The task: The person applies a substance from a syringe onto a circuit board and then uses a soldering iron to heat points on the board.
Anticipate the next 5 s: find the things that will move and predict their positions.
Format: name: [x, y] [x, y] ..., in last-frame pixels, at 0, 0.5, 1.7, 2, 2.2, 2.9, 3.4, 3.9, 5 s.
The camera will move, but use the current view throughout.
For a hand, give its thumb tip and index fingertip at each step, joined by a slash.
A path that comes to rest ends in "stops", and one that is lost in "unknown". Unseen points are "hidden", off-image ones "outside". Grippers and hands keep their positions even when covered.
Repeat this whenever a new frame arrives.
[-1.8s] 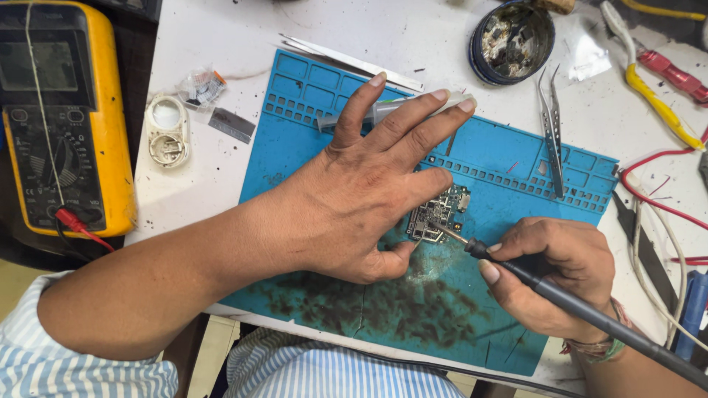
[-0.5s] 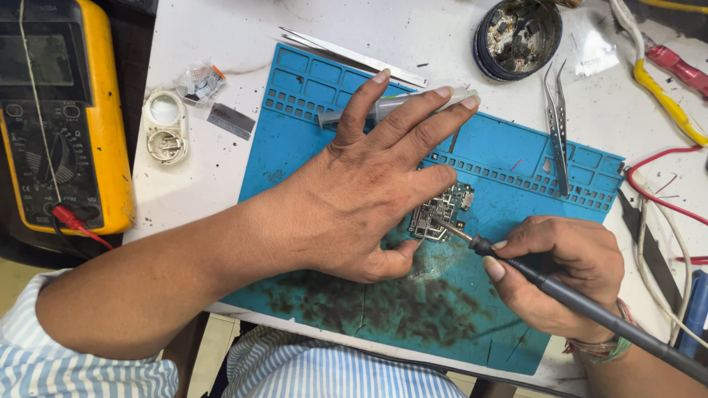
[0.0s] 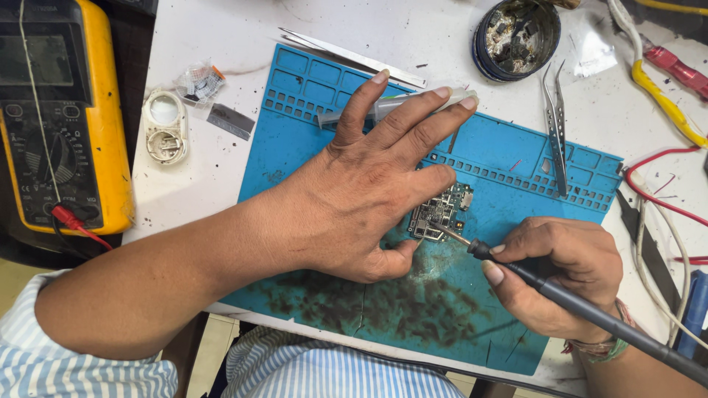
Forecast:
dark gray soldering iron: [573, 303] [575, 304] [571, 303] [571, 304] [571, 304] [572, 304] [569, 305] [571, 305] [637, 305]
right hand: [494, 259]/[508, 254] [494, 260]/[509, 255] [492, 261]/[508, 257] [494, 263]/[509, 257] [493, 264]/[508, 259] [494, 262]/[509, 258] [492, 264]/[508, 258] [492, 262]/[507, 258] [582, 251]/[602, 256]

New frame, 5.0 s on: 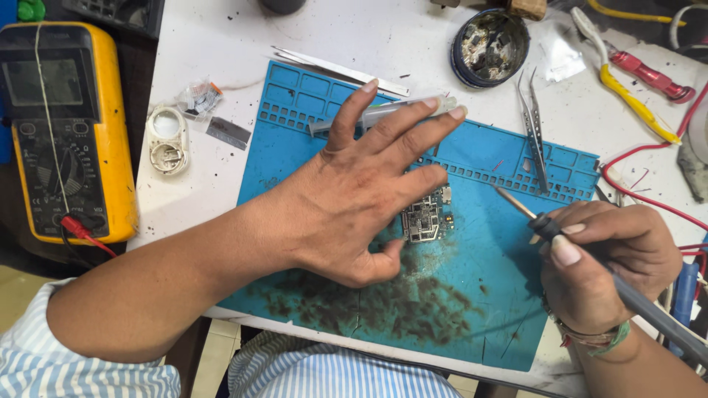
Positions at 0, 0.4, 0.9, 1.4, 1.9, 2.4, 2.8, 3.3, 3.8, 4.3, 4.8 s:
dark gray soldering iron: [619, 289] [630, 285] [607, 282] [578, 287] [568, 286] [564, 283] stops
left hand: [390, 247]/[430, 180] [388, 243]/[419, 202] [413, 242]/[398, 186] [403, 250]/[423, 188] [397, 251]/[423, 177] [401, 253]/[425, 184] [398, 252]/[418, 187] stops
right hand: [566, 240]/[585, 244] [584, 228]/[599, 226] [549, 228]/[564, 221] [512, 242]/[527, 241] [499, 242]/[514, 237] [502, 244]/[516, 237] [497, 246]/[512, 241] [500, 244]/[514, 238] [498, 248]/[512, 243] [499, 244]/[514, 238] [499, 244]/[515, 238]

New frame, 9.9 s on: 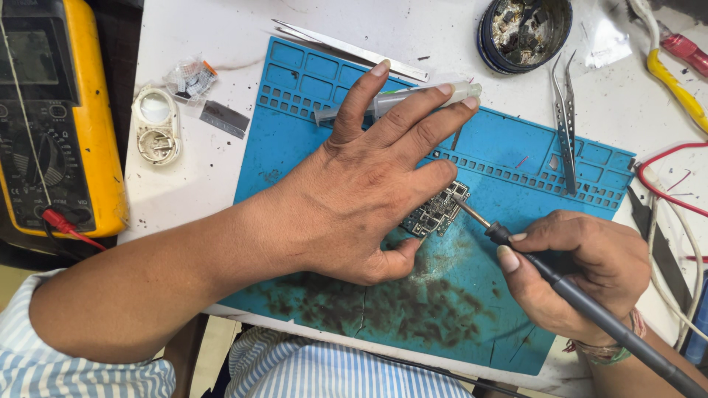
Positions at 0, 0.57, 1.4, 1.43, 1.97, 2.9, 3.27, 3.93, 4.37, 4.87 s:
small circuit board: [433, 207] [432, 206] [440, 216] stops
left hand: [407, 250]/[427, 181] [408, 249]/[428, 177] [405, 261]/[444, 180] [407, 260]/[441, 181] [403, 246]/[425, 183] [401, 251]/[417, 197] stops
right hand: [509, 243]/[528, 239] [509, 245]/[528, 241] [515, 250]/[534, 246] [516, 250]/[534, 245] [503, 255]/[522, 247] [493, 255]/[512, 245] stops

